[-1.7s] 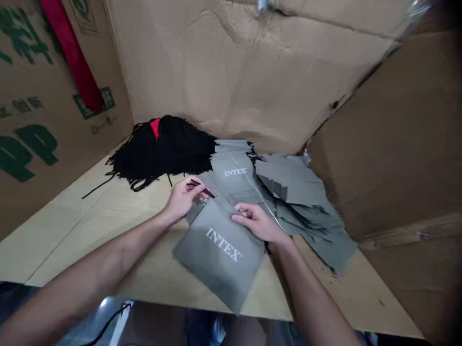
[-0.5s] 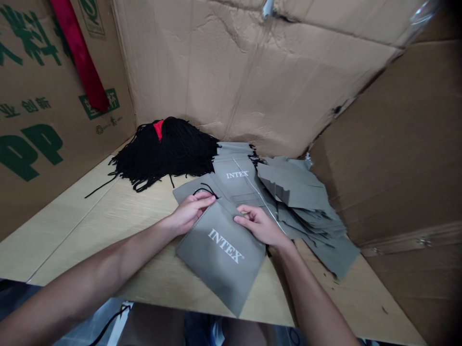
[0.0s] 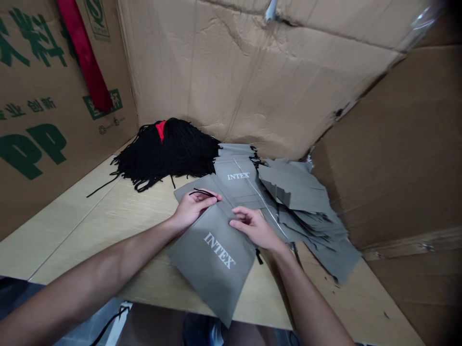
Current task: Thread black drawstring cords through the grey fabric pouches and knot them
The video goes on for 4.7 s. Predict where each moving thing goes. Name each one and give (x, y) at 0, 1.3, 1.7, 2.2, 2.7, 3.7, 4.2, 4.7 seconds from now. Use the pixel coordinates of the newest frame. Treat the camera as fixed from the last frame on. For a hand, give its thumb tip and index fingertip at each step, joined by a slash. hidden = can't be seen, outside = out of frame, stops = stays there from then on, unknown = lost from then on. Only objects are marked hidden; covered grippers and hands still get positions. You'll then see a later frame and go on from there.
grey INTEX pouch with black drawstring: (215, 256) (208, 284) (210, 280) (204, 283) (207, 280) (210, 269) (212, 289) (206, 286)
left hand: (219, 199)/(217, 197) (230, 231)/(231, 230) (224, 220)/(227, 222) (227, 224)/(230, 228) (226, 222)/(229, 222) (220, 215)/(222, 208) (229, 233)/(233, 229) (228, 226)/(232, 230)
right hand: (229, 221)/(230, 217) (232, 210)/(235, 208) (232, 220)/(230, 211) (237, 214)/(232, 209) (232, 211)/(227, 210) (228, 214)/(224, 218) (237, 207)/(231, 208) (244, 205)/(235, 199)

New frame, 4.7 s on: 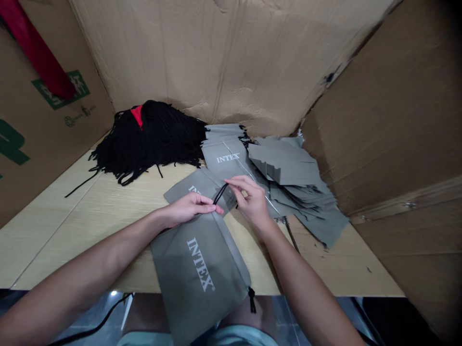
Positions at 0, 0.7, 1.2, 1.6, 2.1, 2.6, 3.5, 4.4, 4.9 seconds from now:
grey INTEX pouch with black drawstring: (199, 268) (200, 266) (210, 253) (212, 252) (213, 256) (218, 260) (210, 263) stops
left hand: (218, 208)/(223, 211) (218, 208)/(223, 210) (217, 197)/(220, 196) (217, 200)/(220, 199) (220, 203)/(219, 203) (218, 204)/(217, 209) (219, 207)/(221, 207) (218, 201)/(214, 199) (217, 200)/(215, 197)
right hand: (233, 186)/(224, 181) (222, 198)/(212, 197) (221, 196)/(214, 196) (217, 194)/(219, 200) (215, 194)/(220, 204) (212, 199)/(217, 205) (218, 208)/(218, 201) (216, 199)/(222, 196) (216, 201)/(222, 198)

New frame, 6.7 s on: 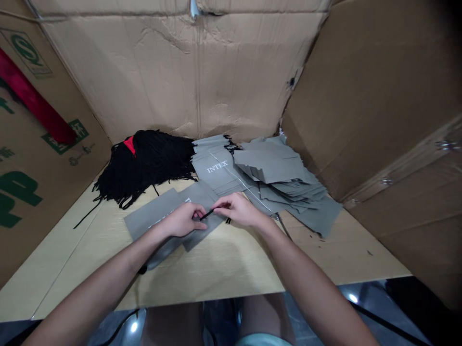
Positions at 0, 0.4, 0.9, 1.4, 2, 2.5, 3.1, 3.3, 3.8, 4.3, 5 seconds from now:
grey INTEX pouch with black drawstring: (156, 225) (168, 210) (168, 209) (167, 208) (168, 209) (169, 208) (174, 212) (172, 213) (162, 202) (165, 195) (167, 209)
left hand: (206, 228)/(207, 220) (201, 226)/(201, 227) (206, 218)/(201, 225) (202, 221)/(201, 223) (204, 219)/(205, 223) (205, 219)/(205, 222) (197, 209)/(202, 207) (198, 205)/(203, 201) (201, 209)/(203, 207) (202, 211)/(206, 210) (207, 209)/(204, 206)
right hand: (216, 211)/(211, 211) (217, 204)/(212, 206) (213, 212)/(211, 209) (214, 207)/(216, 208) (203, 220)/(199, 218) (207, 214)/(204, 216) (205, 205)/(201, 203) (202, 206)/(198, 206) (198, 211)/(201, 217) (203, 207)/(203, 205) (204, 207)/(206, 203)

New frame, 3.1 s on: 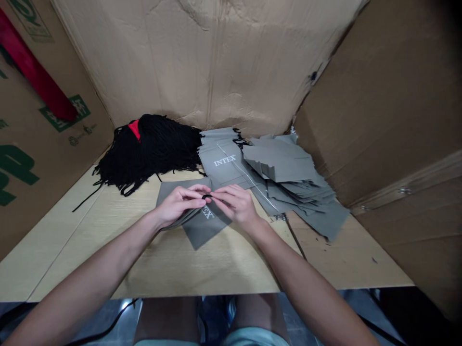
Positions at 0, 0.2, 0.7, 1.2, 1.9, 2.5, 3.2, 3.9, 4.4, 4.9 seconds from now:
grey INTEX pouch with black drawstring: (180, 204) (179, 204) (167, 192) (171, 185) (173, 200) (174, 205) (176, 204) (191, 193) stops
left hand: (206, 203)/(211, 201) (207, 198)/(211, 194) (207, 203)/(209, 200) (209, 204)/(213, 204) (215, 203)/(212, 200) (212, 200)/(208, 198) (211, 207)/(210, 206) (214, 215)/(211, 221) stops
right hand: (214, 199)/(210, 197) (210, 199)/(206, 199) (206, 205)/(208, 211) (211, 201)/(211, 199) (212, 201)/(214, 197) (210, 199)/(213, 195) (215, 212)/(214, 204) (219, 221)/(213, 220) (221, 224)/(218, 223) (218, 221)/(219, 215)

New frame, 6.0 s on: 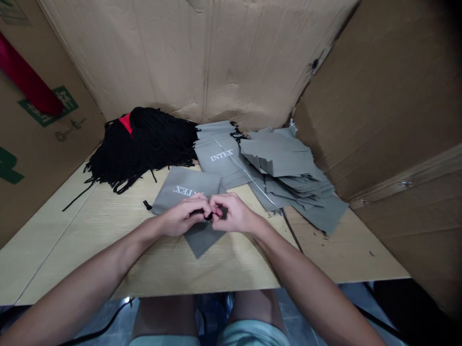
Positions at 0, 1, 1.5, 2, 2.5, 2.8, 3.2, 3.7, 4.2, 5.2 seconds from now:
grey INTEX pouch with black drawstring: (187, 192) (178, 191) (177, 193) (175, 193) (176, 193) (175, 192) (175, 194) (175, 194) (176, 193) (180, 191)
left hand: (209, 216)/(206, 220) (208, 213)/(207, 207) (209, 208)/(205, 206) (208, 208)/(207, 206) (207, 209)/(205, 207) (207, 210)/(206, 201) (206, 205)/(204, 199) (204, 202)/(204, 195) (206, 204)/(209, 196) (207, 206)/(207, 202)
right hand: (216, 219)/(216, 216) (209, 211)/(210, 202) (213, 204)/(215, 192) (210, 202)/(212, 192) (212, 205)/(208, 202) (214, 199)/(209, 200) (210, 196)/(208, 195) (211, 197)/(212, 193) (210, 198)/(213, 192) (213, 199)/(216, 193)

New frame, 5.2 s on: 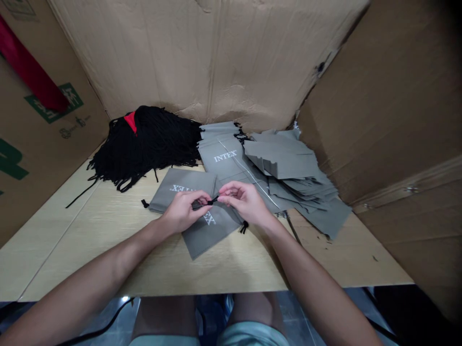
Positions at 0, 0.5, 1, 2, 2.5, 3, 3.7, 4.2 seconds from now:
grey INTEX pouch with black drawstring: (184, 191) (183, 192) (183, 192) (179, 192) (180, 191) (183, 189) (209, 177) (211, 181)
left hand: (211, 207)/(211, 203) (212, 208)/(211, 204) (208, 207)/(212, 199) (208, 209)/(210, 201) (213, 207)/(211, 207) (209, 210)/(216, 210) (193, 196)/(199, 198) (189, 184)/(192, 182)
right hand: (218, 200)/(220, 194) (214, 204)/(215, 190) (217, 201)/(215, 199) (212, 210)/(210, 202) (214, 203)/(213, 205) (218, 205)/(212, 185) (227, 199)/(218, 198) (229, 206)/(212, 194)

